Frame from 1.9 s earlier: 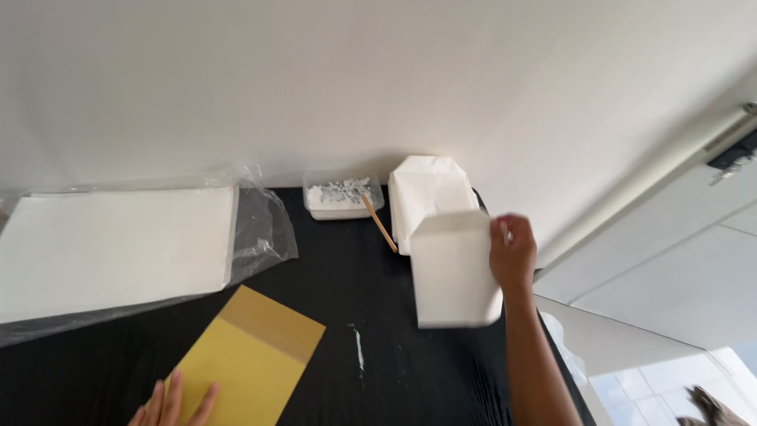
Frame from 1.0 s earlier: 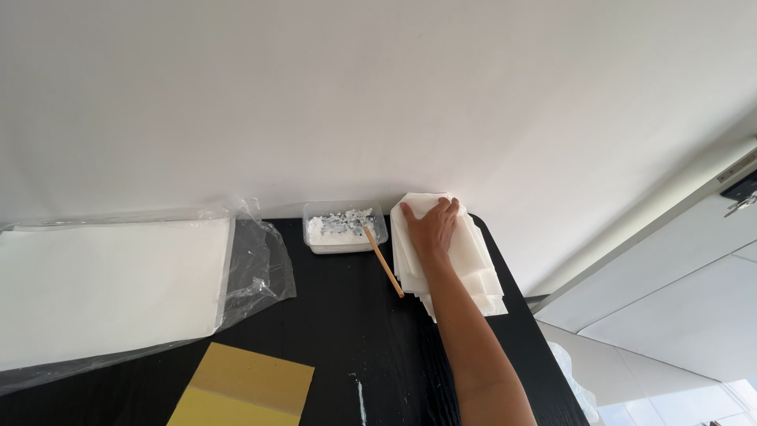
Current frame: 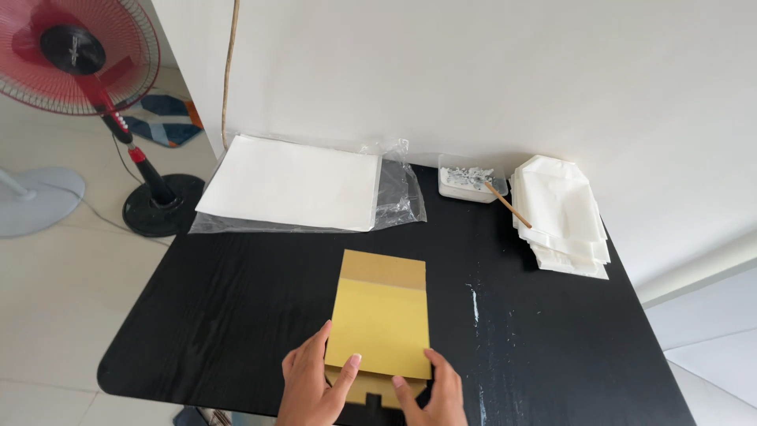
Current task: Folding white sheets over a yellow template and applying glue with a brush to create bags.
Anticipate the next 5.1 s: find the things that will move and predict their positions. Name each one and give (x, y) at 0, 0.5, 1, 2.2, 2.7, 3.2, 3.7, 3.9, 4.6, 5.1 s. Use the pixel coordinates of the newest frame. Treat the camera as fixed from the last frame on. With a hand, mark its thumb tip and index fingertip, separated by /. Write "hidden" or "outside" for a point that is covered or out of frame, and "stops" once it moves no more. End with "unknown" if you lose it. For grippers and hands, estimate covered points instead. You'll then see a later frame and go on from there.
yellow cardboard template: (381, 319) (382, 339) (383, 328) (397, 301) (394, 297) (405, 259) (398, 283) (401, 288) (385, 296) (383, 299)
white paper sheet: (296, 183) (296, 183) (293, 181) (313, 182) (323, 190) (335, 321) (313, 350) (296, 368) (336, 363) (352, 367)
left hand: (351, 364)/(327, 332) (356, 346)/(347, 309) (345, 236)/(339, 205) (336, 212)/(320, 227) (329, 221)/(321, 234) (350, 362)/(325, 369) (290, 362)/(273, 320) (289, 387)/(278, 324) (335, 330)/(303, 308) (323, 309)/(315, 281)
right hand: (399, 384)/(427, 356) (390, 350)/(414, 323) (383, 369)/(416, 340) (390, 389)/(396, 374) (389, 370)/(401, 358) (384, 394)/(395, 354) (411, 370)/(401, 360) (430, 353)/(422, 342) (400, 372)/(394, 362) (393, 377)/(388, 369)

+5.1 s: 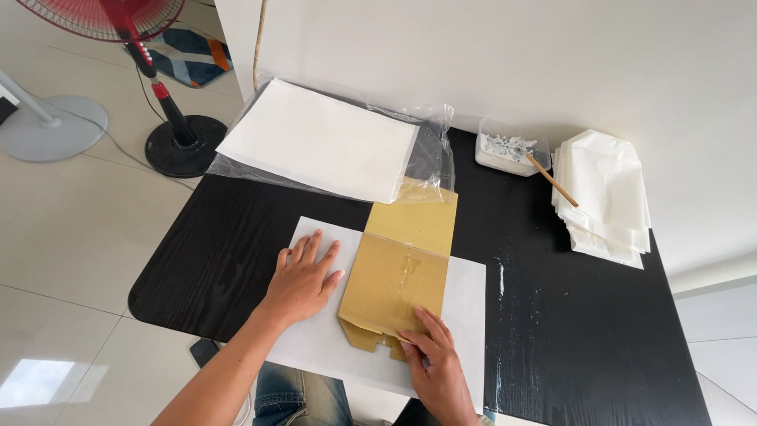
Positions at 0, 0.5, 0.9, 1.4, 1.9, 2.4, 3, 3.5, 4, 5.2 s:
white paper sheet: (361, 331) (361, 318) (366, 317) (366, 320) (362, 317) (354, 317) (360, 316) (365, 317) (384, 317) (379, 317)
left hand: (337, 271)/(331, 242) (349, 281)/(332, 241) (347, 282)/(331, 238) (342, 286)/(326, 242) (327, 277)/(281, 237) (311, 241)/(306, 242) (303, 237)/(293, 250) (317, 232)/(314, 246) (365, 289)/(355, 255) (361, 282)/(358, 251)
right hand: (403, 347)/(399, 339) (402, 342)/(397, 338) (387, 351)/(393, 333) (394, 352)/(397, 328) (388, 352)/(396, 316) (385, 352)/(388, 317) (383, 348)/(393, 312) (393, 345)/(391, 311) (392, 343)/(401, 311) (389, 346)/(388, 334)

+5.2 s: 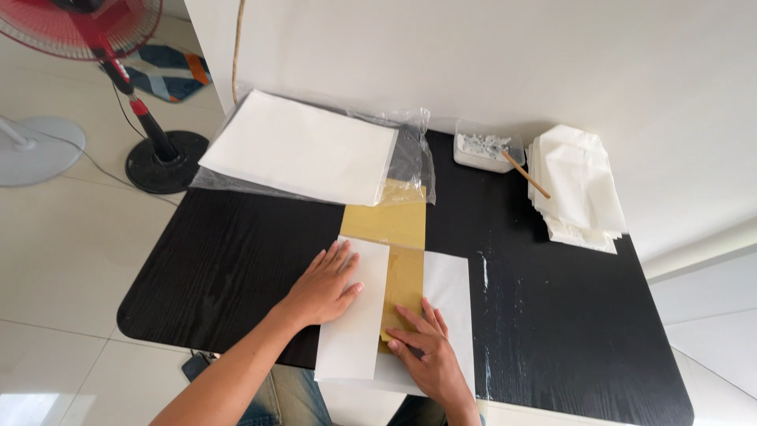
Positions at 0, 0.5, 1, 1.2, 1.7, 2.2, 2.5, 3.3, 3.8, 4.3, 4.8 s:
left hand: (356, 284)/(352, 255) (365, 289)/(357, 253) (373, 282)/(356, 247) (376, 276)/(357, 244) (360, 287)/(350, 256) (338, 368)/(329, 327) (338, 368)/(346, 341) (358, 306)/(358, 253) (369, 300)/(358, 243) (343, 369)/(332, 309) (319, 357)/(324, 319)
right hand: (387, 344)/(385, 334) (378, 362)/(381, 340) (370, 361)/(394, 313) (371, 340)/(394, 300) (378, 309)/(400, 298) (379, 305)/(404, 282) (383, 302)/(406, 281) (388, 304)/(404, 281) (376, 315)/(406, 278) stops

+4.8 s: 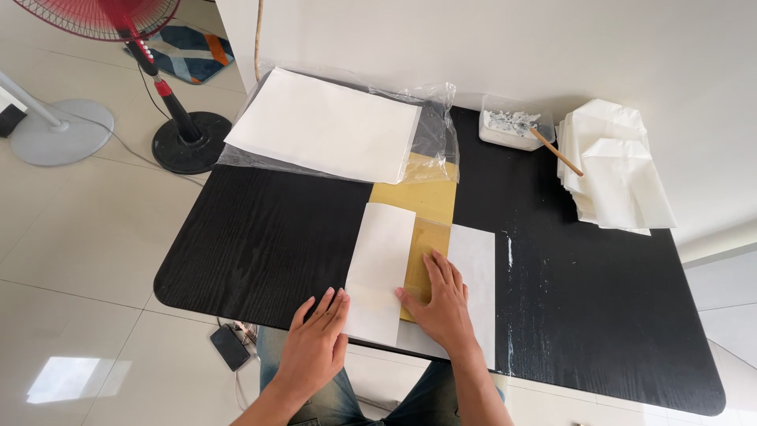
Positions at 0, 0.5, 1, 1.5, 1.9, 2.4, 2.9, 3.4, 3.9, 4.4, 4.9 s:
left hand: (340, 332)/(344, 296) (346, 344)/(356, 305) (337, 357)/(346, 327) (371, 274)/(375, 227) (387, 268)/(373, 214) (389, 267)/(372, 215) (387, 267)/(369, 214) (390, 271)/(371, 222) (370, 301)/(367, 236) (337, 361)/(352, 319) (362, 297)/(367, 255)
right hand: (397, 292)/(426, 259) (399, 289)/(427, 258) (398, 284)/(428, 253) (408, 281)/(425, 257) (408, 279)/(427, 253) (396, 283)/(428, 254) (394, 284)/(427, 256) (394, 284)/(426, 257) (393, 285)/(425, 257) (395, 288)/(428, 258) (412, 282)/(439, 257)

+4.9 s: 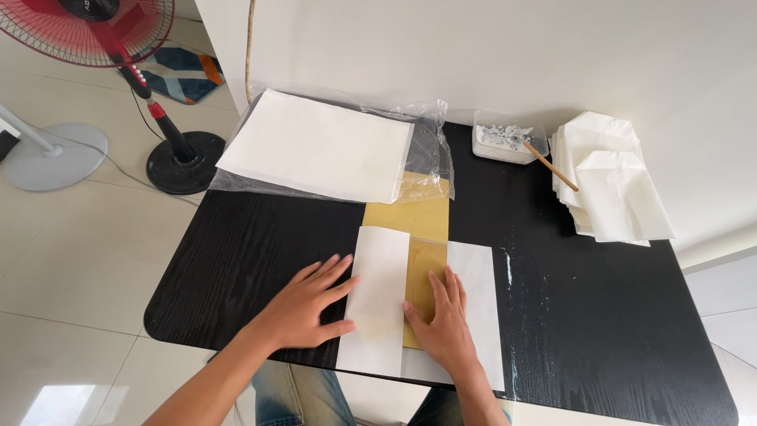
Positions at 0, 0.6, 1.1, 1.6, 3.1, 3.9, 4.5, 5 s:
left hand: (354, 326)/(359, 280) (376, 314)/(373, 256) (380, 335)/(375, 250) (380, 335)/(380, 268) (351, 396)/(364, 346) (360, 311)/(354, 273) (412, 286)/(393, 249) (413, 283)/(398, 242)
right hand: (406, 304)/(433, 277) (410, 300)/(434, 274) (423, 297)/(434, 273) (418, 299)/(433, 273) (418, 299)/(434, 273) (418, 298)/(434, 273) (412, 299)/(431, 273) (420, 313)/(468, 287)

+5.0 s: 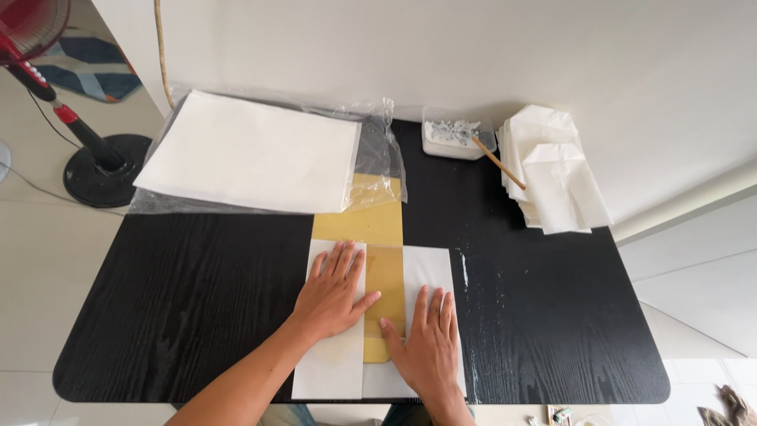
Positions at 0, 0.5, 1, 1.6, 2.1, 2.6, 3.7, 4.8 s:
yellow cardboard template: (382, 263) (375, 269) (368, 246) (373, 272) (379, 261) stops
white paper sheet: (362, 322) (352, 330) (371, 296) (370, 304) (365, 321) (368, 321) (352, 318) (354, 320)
left hand: (373, 294)/(356, 252) (380, 287)/(361, 257) (434, 274)/(424, 253) (434, 239)/(427, 236) (389, 260)/(385, 238) (346, 319)/(337, 264) (343, 317)/(335, 268) (360, 310)/(350, 255)
right hand: (383, 323)/(429, 292) (456, 275)/(499, 253) (493, 189)/(507, 177) (414, 303)/(439, 268) (419, 310)/(463, 282) (418, 318)/(451, 289) (401, 290)/(392, 301) (401, 297)/(410, 276)

